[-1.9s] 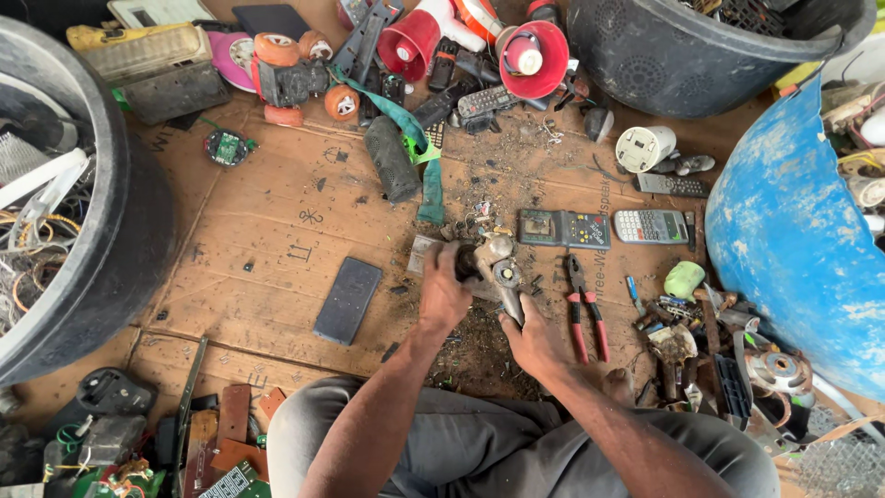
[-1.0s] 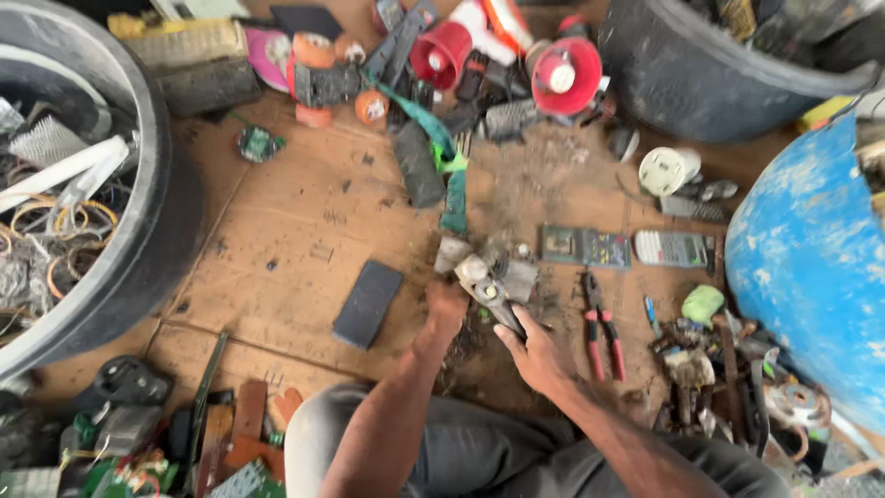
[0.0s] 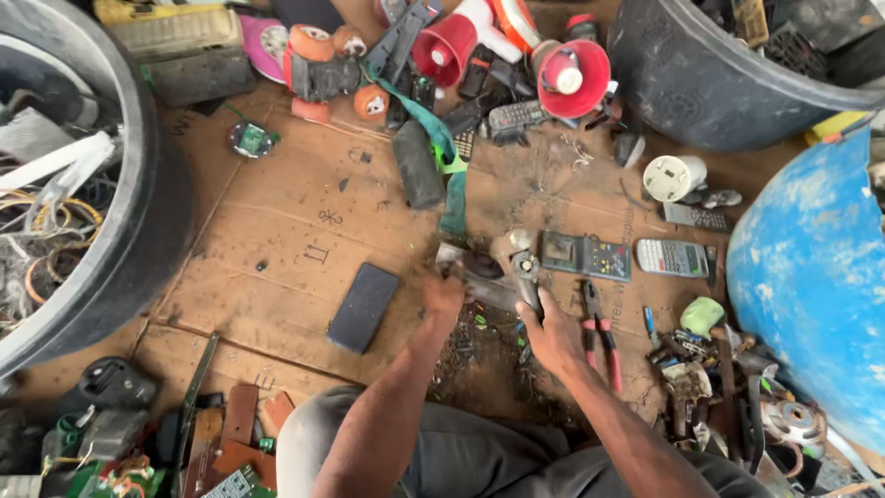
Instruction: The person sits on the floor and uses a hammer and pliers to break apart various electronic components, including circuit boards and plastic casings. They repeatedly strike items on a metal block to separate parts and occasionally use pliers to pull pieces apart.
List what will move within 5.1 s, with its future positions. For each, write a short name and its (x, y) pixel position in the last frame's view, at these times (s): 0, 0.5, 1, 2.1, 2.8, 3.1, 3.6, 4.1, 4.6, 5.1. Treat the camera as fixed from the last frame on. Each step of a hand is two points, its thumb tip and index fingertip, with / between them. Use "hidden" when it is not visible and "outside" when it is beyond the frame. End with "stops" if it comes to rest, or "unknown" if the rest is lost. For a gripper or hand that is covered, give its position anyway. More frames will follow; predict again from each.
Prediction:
metal hammer: (526, 274) (548, 272) (534, 291) (538, 341) stops
round black metal motor part: (480, 264) (484, 255) (488, 271) (463, 337) hidden hidden hidden hidden hidden hidden
copper wire coil: hidden hidden hidden (506, 293) (530, 328) (523, 328) (623, 314) (729, 322) (785, 313) (687, 314)
left hand: (426, 257)/(450, 260) (449, 258)/(452, 260) (474, 264)/(470, 252) (482, 278)/(484, 280) (517, 320)/(521, 309) (510, 315)/(513, 301) (488, 296)/(493, 284) (505, 295)/(504, 287) (503, 298)/(498, 298) (474, 310)/(465, 290)
right hand: (519, 310)/(539, 290) (522, 298)/(537, 295) (529, 311)/(527, 307) (497, 303)/(508, 280) (553, 331)/(546, 321) (567, 325)/(565, 316) (614, 326)/(612, 306) (717, 335)/(732, 314) (818, 311)/(790, 293) (685, 307)/(673, 295)

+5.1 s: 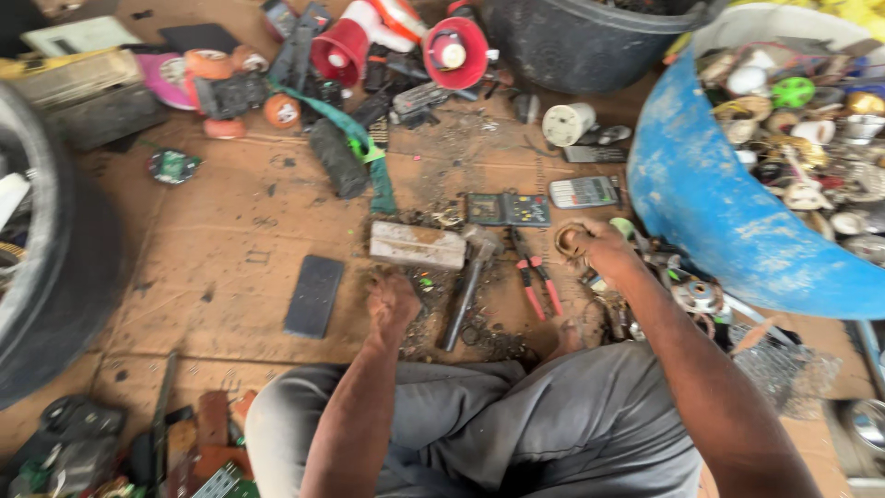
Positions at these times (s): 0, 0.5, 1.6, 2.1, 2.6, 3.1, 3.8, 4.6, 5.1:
metal hammer: (467, 288) (467, 288) (467, 288) (460, 273) (479, 268) (475, 272) (455, 306) stops
red-handled pliers: (532, 271) (532, 271) (532, 271) (532, 271) (532, 271) (532, 271) (526, 272) (521, 273) (525, 250)
dark plastic handheld game: (507, 209) (507, 209) (499, 192) (514, 222) (520, 211) (518, 219) (424, 259) (407, 244) (419, 249)
left hand: (405, 286)/(394, 272) (389, 256)/(384, 251) (367, 243)/(362, 238) (458, 320)/(442, 313) (479, 302)/(467, 295) (465, 296)/(448, 304) (400, 247)/(400, 239) (405, 254)/(404, 242) (415, 263)/(415, 248)
right hand: (567, 234)/(559, 228) (445, 296)/(444, 281) (511, 209)/(519, 191) (518, 233)/(524, 215) (521, 222)/(531, 206) (521, 261)/(532, 241) (490, 286)/(498, 257) (512, 290)/(527, 266) (511, 270)/(515, 248)

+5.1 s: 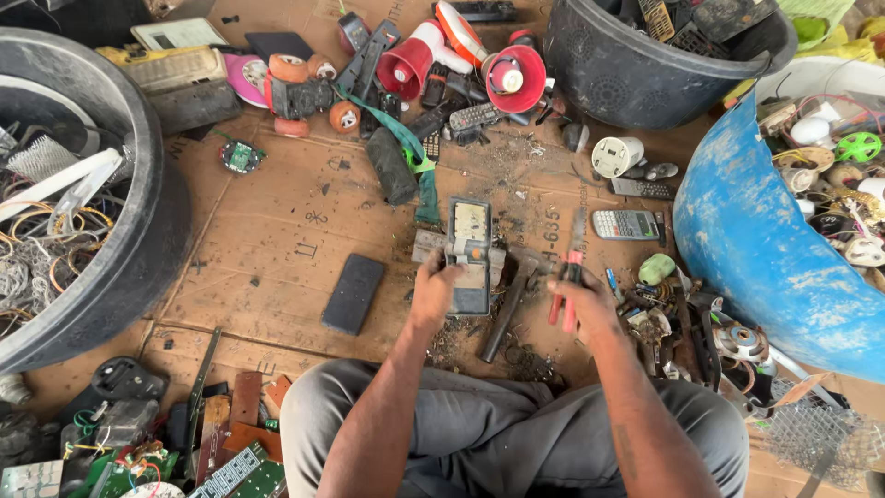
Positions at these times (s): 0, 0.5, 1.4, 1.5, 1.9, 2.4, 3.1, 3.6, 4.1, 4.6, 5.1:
red-handled pliers: (571, 271) (478, 311) (479, 321) (477, 320) (479, 322) (491, 314) (498, 288) (473, 281) (477, 273) (476, 277) (494, 265)
dark plastic handheld game: (469, 257) (451, 269) (459, 266) (458, 266) (460, 267) (451, 274) (446, 280) (447, 277) stops
left hand: (462, 271)/(463, 256) (428, 244)/(463, 255) (437, 252)/(466, 256) (435, 250)/(468, 259) (437, 249)/(465, 261) (419, 246)/(453, 251) (446, 271)/(429, 264) (446, 273)/(429, 268) (445, 272)/(439, 276) (452, 270)/(436, 277) (453, 272)/(440, 274)
right hand: (555, 290)/(561, 269) (498, 350)/(497, 338) (493, 356)/(471, 333) (493, 359)/(468, 326) (496, 362)/(489, 345) (505, 346)/(490, 325) (489, 307)/(502, 299) (482, 310)/(484, 281) (478, 292)/(482, 286) (479, 300)/(483, 289) (485, 297)/(499, 276)

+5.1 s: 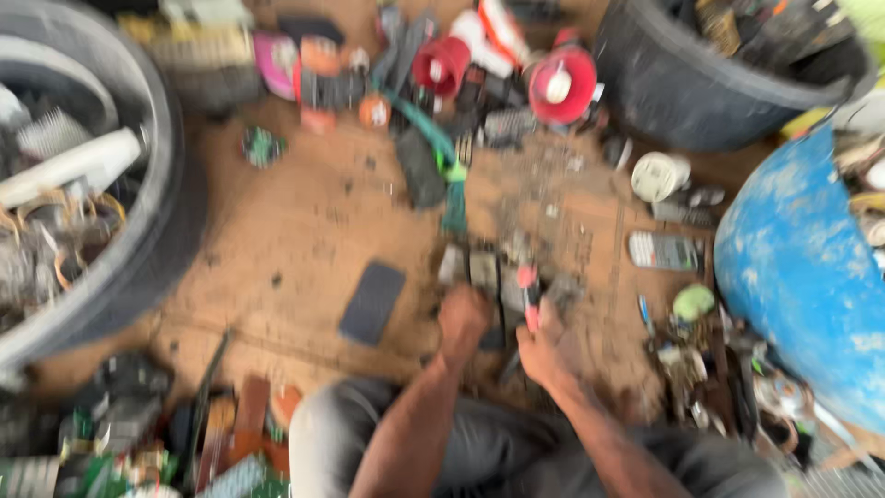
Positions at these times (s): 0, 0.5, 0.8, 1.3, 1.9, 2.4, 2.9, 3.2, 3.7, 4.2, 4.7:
red-handled pliers: (528, 282) (538, 284) (520, 292) (529, 299) (507, 308) (557, 285) (577, 280) (555, 284) (581, 348) (503, 313) (501, 293)
dark plastic handheld game: (485, 293) (486, 296) (482, 289) (483, 294) (479, 288) (493, 283) (494, 308) (451, 251) stops
left hand: (485, 287)/(470, 287) (483, 294)/(473, 303) (479, 289)/(466, 295) (486, 294)/(468, 301) (480, 297)/(468, 308) (501, 308)/(496, 326) (465, 300)/(454, 300) (447, 248)/(434, 245) (436, 246)/(429, 249) (439, 246)/(432, 255) (443, 250)/(430, 259)
right hand: (524, 323)/(540, 301) (526, 330)/(537, 321) (521, 335)/(522, 326) (529, 337)/(538, 327) (518, 343)/(524, 336) (533, 319)/(535, 314) (547, 306)/(547, 304) (531, 321)/(530, 324) (550, 334)/(545, 330) (505, 334)/(510, 319) (516, 330)/(521, 323)

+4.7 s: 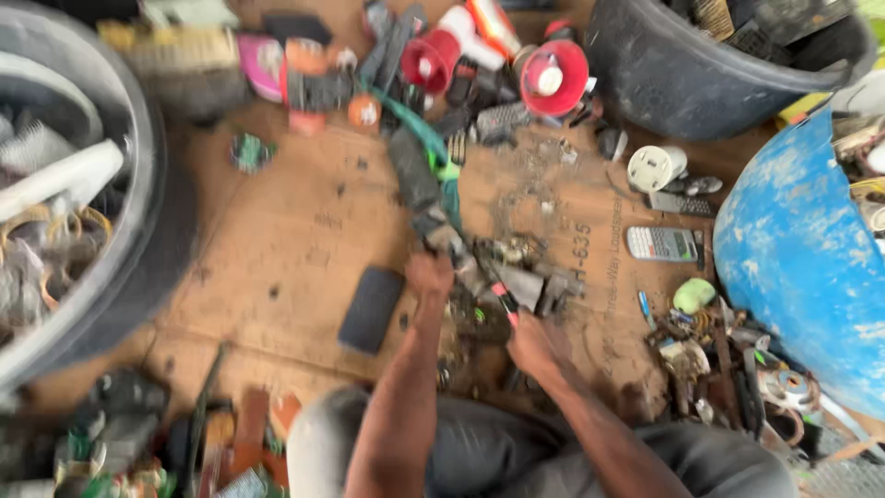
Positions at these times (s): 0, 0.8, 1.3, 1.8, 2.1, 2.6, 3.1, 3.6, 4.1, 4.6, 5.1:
red-handled pliers: (501, 293) (515, 300) (529, 368) (529, 368) (529, 368) (509, 328) (529, 327) (512, 368) (521, 309) (563, 320) (558, 327)
dark plastic handheld game: (448, 249) (447, 236) (485, 288) (486, 320) (490, 290) (464, 276) (462, 265) (457, 268) (479, 277) stops
small beige circuit board: hidden hidden (508, 309) (527, 309) (531, 294) (499, 248) (499, 248) hidden hidden hidden hidden
left hand: (441, 250)/(428, 259) (437, 234)/(421, 243) (472, 271)/(470, 276) (482, 299)/(477, 302) (464, 289)/(459, 290) (458, 289)/(445, 290) (456, 291)/(448, 299) (453, 286)/(439, 286) (472, 301)/(460, 309) (471, 291)/(467, 309) (473, 293)/(471, 311)
right hand: (516, 331)/(521, 324) (515, 337)/(525, 331) (533, 302)/(515, 302) (552, 306)/(531, 305) (551, 302)/(545, 296) (497, 358)/(528, 332) (520, 333)/(512, 312) (506, 373)/(505, 363) (507, 338)/(520, 333) (530, 337)/(542, 315) (534, 349)/(546, 320)

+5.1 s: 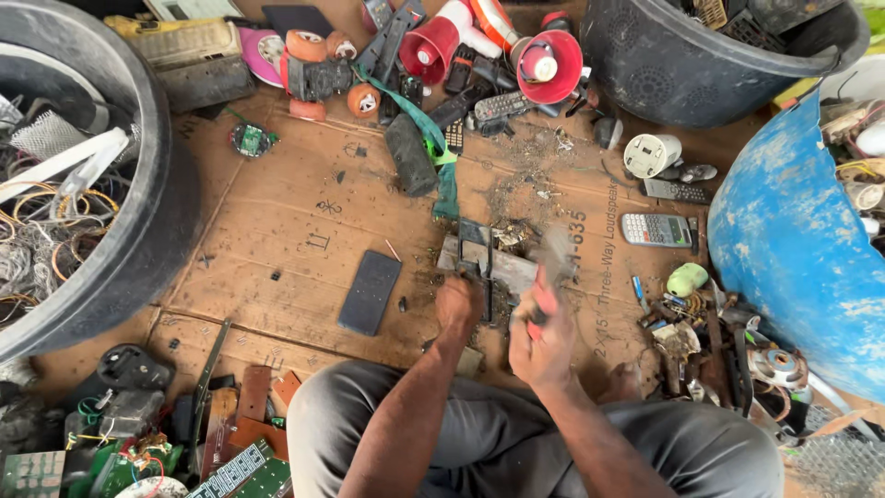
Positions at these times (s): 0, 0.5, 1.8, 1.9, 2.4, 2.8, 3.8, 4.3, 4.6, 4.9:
red-handled pliers: (545, 290) (563, 305) (522, 280) (544, 274) (575, 301) stops
dark plastic handheld game: (474, 266) (474, 265) (484, 258) (485, 252) (556, 276) (477, 254) (442, 256) (592, 433) outside outside
small beige circuit board: hidden hidden hidden hidden (538, 278) (467, 350) hidden hidden hidden hidden
left hand: (470, 274)/(468, 292) (468, 274)/(466, 288) (470, 267)/(460, 272) (470, 264)/(460, 269) (504, 280)/(489, 282) (469, 263)/(453, 268) (454, 242)/(459, 249) (415, 260)/(410, 255) (399, 286)/(372, 272) (405, 277)/(374, 244)
right hand: (525, 318)/(536, 290) (524, 320)/(528, 303) (516, 321)/(516, 304) (537, 311)/(540, 299) (533, 301)/(538, 288) (482, 353)/(478, 341) (479, 305)/(499, 270) (574, 351)/(573, 335) (720, 188)/(694, 195) (562, 322)/(561, 299)

